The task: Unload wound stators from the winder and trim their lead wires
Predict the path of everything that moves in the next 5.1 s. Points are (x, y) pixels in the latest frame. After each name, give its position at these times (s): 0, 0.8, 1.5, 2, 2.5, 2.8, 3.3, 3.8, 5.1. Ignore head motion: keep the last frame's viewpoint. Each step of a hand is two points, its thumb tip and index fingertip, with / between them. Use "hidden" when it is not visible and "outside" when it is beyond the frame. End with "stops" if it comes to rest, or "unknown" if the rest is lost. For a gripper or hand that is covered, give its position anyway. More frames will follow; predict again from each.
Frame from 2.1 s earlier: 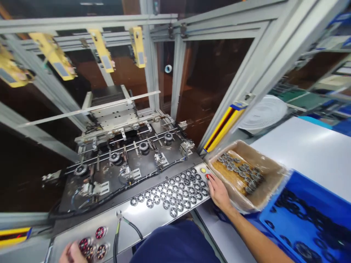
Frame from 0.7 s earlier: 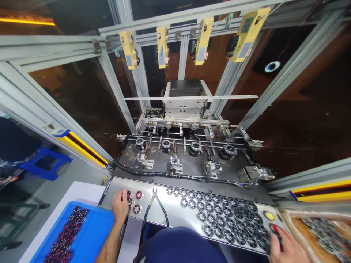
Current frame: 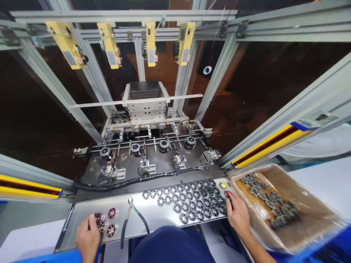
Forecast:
left hand: (93, 216)/(95, 213) (93, 216)/(94, 213) (94, 214)/(94, 212) (95, 212)/(94, 212) (95, 212)/(94, 212) (95, 213)/(94, 212) (94, 213)/(94, 212) (93, 216)/(95, 213) (92, 214)/(88, 210)

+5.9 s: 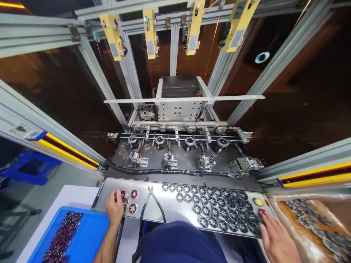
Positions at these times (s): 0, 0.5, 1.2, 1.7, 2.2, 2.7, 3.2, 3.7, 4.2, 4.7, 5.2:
left hand: (120, 189)/(118, 187) (120, 190)/(119, 187) (110, 195)/(113, 191) unknown

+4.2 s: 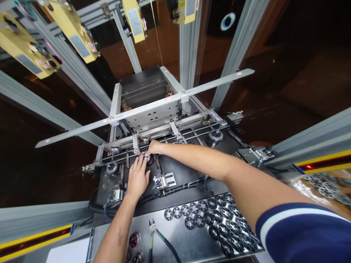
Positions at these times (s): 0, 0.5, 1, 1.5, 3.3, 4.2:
left hand: (147, 170)/(147, 156) (145, 171)/(143, 157) (182, 159)/(182, 150) (182, 159)/(183, 146) (213, 153)/(221, 136) (212, 154)/(219, 135)
right hand: (144, 149)/(147, 149) (170, 150)/(174, 150) (184, 147)/(185, 145) unknown

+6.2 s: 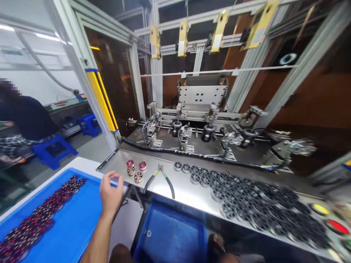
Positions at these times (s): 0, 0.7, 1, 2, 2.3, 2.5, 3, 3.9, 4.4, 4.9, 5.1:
copper-wound stator: (131, 171) (126, 170) (116, 169) outside outside outside outside outside outside outside outside
left hand: (121, 175)/(116, 171) (132, 167)/(128, 162) (117, 166)/(113, 162) outside outside outside outside outside outside outside outside

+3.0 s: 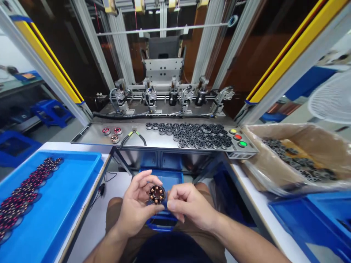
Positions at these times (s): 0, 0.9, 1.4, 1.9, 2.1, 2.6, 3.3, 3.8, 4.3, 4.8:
copper-wound stator: (157, 194) (158, 195) (158, 199) (159, 201) (160, 203) (155, 200) (153, 201) (154, 202) (155, 203) (159, 207)
left hand: (165, 206)/(151, 172) (158, 208)/(160, 182) (165, 204)/(159, 189) (164, 204)/(161, 191) (165, 206)/(162, 191) (163, 206)/(157, 188) (157, 206)/(158, 189) (158, 207)/(158, 189) (162, 210)/(160, 190) (163, 220)/(166, 196)
right hand: (165, 205)/(173, 210) (168, 194)/(172, 202) (169, 202)/(171, 200) (166, 204)/(170, 190) (172, 188)/(172, 196) (167, 197)/(172, 205) (168, 197)/(165, 196) (166, 198)/(163, 199) (167, 212)/(165, 199) (167, 216)/(163, 217)

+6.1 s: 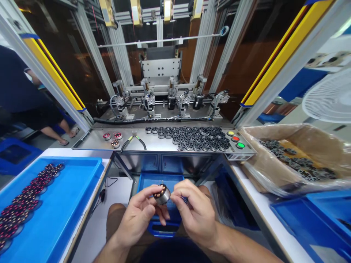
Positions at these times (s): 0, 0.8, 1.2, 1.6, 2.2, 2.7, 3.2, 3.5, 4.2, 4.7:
copper-wound stator: (162, 195) (164, 205) (161, 202) (161, 203) (164, 205) (166, 203) (163, 203) (163, 197) (163, 195) (161, 199)
left hand: (152, 206)/(160, 188) (159, 206)/(167, 199) (166, 216)/(158, 192) (166, 213)/(153, 186) (156, 204)/(170, 204) (164, 211)/(167, 196) (153, 212)/(153, 186) (160, 199)/(175, 206) (160, 201)/(169, 191) (156, 188)/(177, 207)
right hand: (175, 193)/(172, 200) (177, 205)/(172, 209) (172, 194)/(174, 208) (166, 191)/(167, 204) (175, 205)/(169, 209) (172, 213)/(170, 197) (174, 194)/(172, 204) (175, 194)/(172, 204) (175, 193)/(173, 203) (172, 191)/(172, 200)

